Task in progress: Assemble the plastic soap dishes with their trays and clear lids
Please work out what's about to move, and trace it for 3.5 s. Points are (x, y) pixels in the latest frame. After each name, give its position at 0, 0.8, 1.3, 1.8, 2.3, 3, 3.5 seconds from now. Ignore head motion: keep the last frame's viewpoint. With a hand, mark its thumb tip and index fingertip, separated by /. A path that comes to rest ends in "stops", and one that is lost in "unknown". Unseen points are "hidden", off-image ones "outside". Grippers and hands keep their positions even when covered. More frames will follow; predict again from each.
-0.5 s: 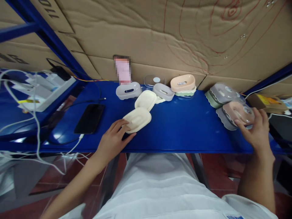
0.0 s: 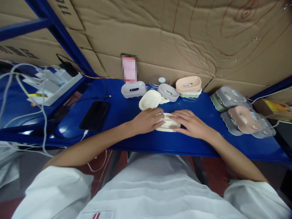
cream plastic tray: (167, 122) (164, 119) (165, 119) (165, 117) (166, 123) hidden hidden
lavender slotted soap dish: (168, 92) (168, 92) (168, 92) (175, 104) (166, 115) (167, 117) (167, 118)
clear lid with round sticker: (159, 81) (159, 81) (159, 81) (159, 81) (159, 81) (158, 81) (169, 114)
left hand: (162, 124)/(161, 122) (149, 112)/(151, 111) (162, 132)/(165, 125) (159, 124)/(166, 108) (159, 123)/(161, 116) (159, 124)/(163, 119) (159, 124)/(164, 107)
right hand: (178, 129)/(172, 115) (171, 127)/(168, 110) (177, 108)/(174, 98) (180, 113)/(178, 106) (173, 126)/(168, 120) (165, 79)/(164, 76) (177, 120)/(173, 108)

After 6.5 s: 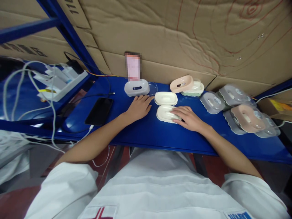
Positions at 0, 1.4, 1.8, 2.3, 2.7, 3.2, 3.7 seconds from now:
cream plastic tray: (168, 114) (168, 121) (170, 124) hidden hidden hidden hidden
lavender slotted soap dish: (137, 88) (164, 111) (170, 115) (169, 115) (164, 114) (165, 116) (166, 114)
clear lid with round sticker: (150, 89) (150, 89) (150, 89) (150, 89) (148, 91) (169, 113) (166, 111)
left hand: (150, 105)/(153, 98) (160, 119)/(167, 116) (161, 121)/(167, 116) (161, 122)/(165, 120) (145, 98)/(146, 95) (157, 99)/(158, 104) (162, 123)/(168, 108)
right hand: (173, 121)/(170, 113) (170, 127)/(166, 115) (174, 122)/(171, 118) (172, 128)/(169, 121) (174, 123)/(166, 117) (174, 123)/(170, 114) (172, 123)/(170, 106)

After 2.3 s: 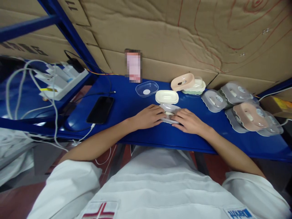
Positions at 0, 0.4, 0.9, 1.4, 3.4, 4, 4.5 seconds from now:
cream plastic tray: (167, 97) (167, 97) (167, 97) (167, 97) (153, 99) stops
cream plastic tray: (197, 85) (197, 85) (197, 85) (197, 85) (189, 86) (173, 86) (173, 86)
lavender slotted soap dish: (170, 113) (165, 112) (165, 115) (166, 113) (193, 106) (192, 106) (198, 107)
peach slotted soap dish: (182, 82) (182, 82) (182, 82) (182, 82) (177, 83) (148, 85) (148, 85)
green slotted soap dish: (194, 92) (194, 92) (194, 92) (194, 92) (186, 91) (173, 93) (173, 93)
clear lid with round sticker: (147, 89) (148, 90) (170, 111) (167, 109) (194, 104) (192, 102) (199, 104)
left hand: (162, 121)/(165, 118) (146, 97)/(147, 94) (158, 98)/(159, 102) (163, 122)/(169, 107) (150, 107)/(151, 104) (152, 106)/(153, 93) (153, 108)/(155, 96)
right hand: (172, 126)/(169, 119) (175, 121)/(167, 116) (175, 121)/(171, 113) (173, 122)/(170, 104) (185, 90)/(187, 76) (183, 100)/(186, 87) (187, 98)/(193, 88)

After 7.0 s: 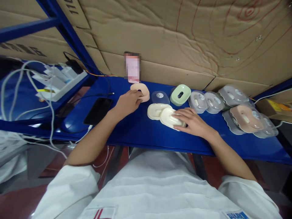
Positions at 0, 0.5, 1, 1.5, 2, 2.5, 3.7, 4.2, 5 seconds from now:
cream plastic tray: (172, 118) (163, 124) (161, 131) (161, 134) (160, 138) hidden hidden hidden hidden
peach slotted soap dish: (140, 92) (167, 109) (162, 123) (163, 124) (161, 128) (163, 127) (163, 118) (164, 118) (163, 115)
clear lid with round sticker: (161, 97) (161, 97) (161, 97) (161, 97) (161, 97) (160, 96) (164, 112) (165, 115) (164, 113)
left hand: (140, 100)/(143, 97) (157, 116)/(158, 114) (157, 129)/(161, 123) (153, 134)/(161, 126) (152, 139)/(157, 131) (147, 107)/(159, 102) (160, 115)/(157, 112) (160, 126)/(167, 122) (159, 125)/(164, 120)
right hand: (175, 127)/(172, 117) (181, 118)/(178, 116) (170, 131)/(163, 124) (167, 137)/(163, 128) (165, 143)/(159, 131) (166, 140)/(160, 128) (170, 128)/(165, 117) (170, 127)/(165, 114) (175, 118)/(173, 106)

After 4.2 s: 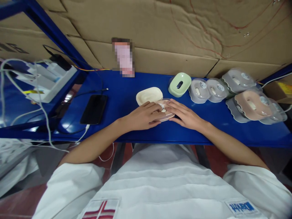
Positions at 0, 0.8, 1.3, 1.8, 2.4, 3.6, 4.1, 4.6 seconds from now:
peach slotted soap dish: (163, 111) (162, 108) (166, 111) (170, 108) (170, 110) (174, 113) (175, 113) (179, 99)
green slotted soap dish: (180, 85) (180, 85) (162, 82) (145, 78) stops
clear lid with round sticker: (163, 108) (162, 106) (166, 109) (169, 106) (170, 107) (174, 111) (175, 110) (180, 97)
clear lid with round sticker: hidden hidden (180, 83) (177, 84) (160, 91) stops
left hand: (159, 121)/(167, 115) (158, 119)/(163, 113) (159, 121)/(169, 118) (155, 105)/(157, 96) (153, 105)/(159, 95) (166, 120)/(172, 112) (167, 118)/(171, 113) (158, 106)/(160, 95)
right hand: (171, 120)/(164, 107) (175, 110)/(172, 97) (175, 95)/(169, 86) (174, 81)/(177, 83) (173, 124)/(163, 105) (176, 126)/(173, 106) (179, 125)/(178, 109) (180, 110)/(181, 95)

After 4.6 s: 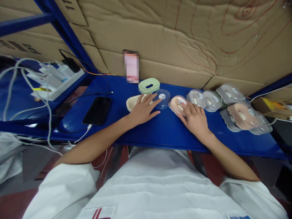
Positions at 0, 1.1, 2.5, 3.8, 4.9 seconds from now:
cream plastic tray: (137, 103) (145, 105) (152, 116) hidden hidden
peach slotted soap dish: (179, 106) (180, 97) stops
green slotted soap dish: (149, 86) (149, 85) (149, 109) stops
clear lid with round sticker: (180, 105) (180, 94) stops
clear lid with round sticker: (162, 99) (166, 105) (168, 105) (168, 105) (172, 109)
left hand: (159, 111)/(161, 101) (150, 101)/(152, 92) (146, 118)/(145, 115) (146, 106)/(146, 103) (142, 121)/(150, 99)
right hand: (179, 116)/(181, 103) (171, 121)/(157, 114) (162, 120)/(155, 109) (162, 117)/(155, 110) (168, 116)/(171, 104)

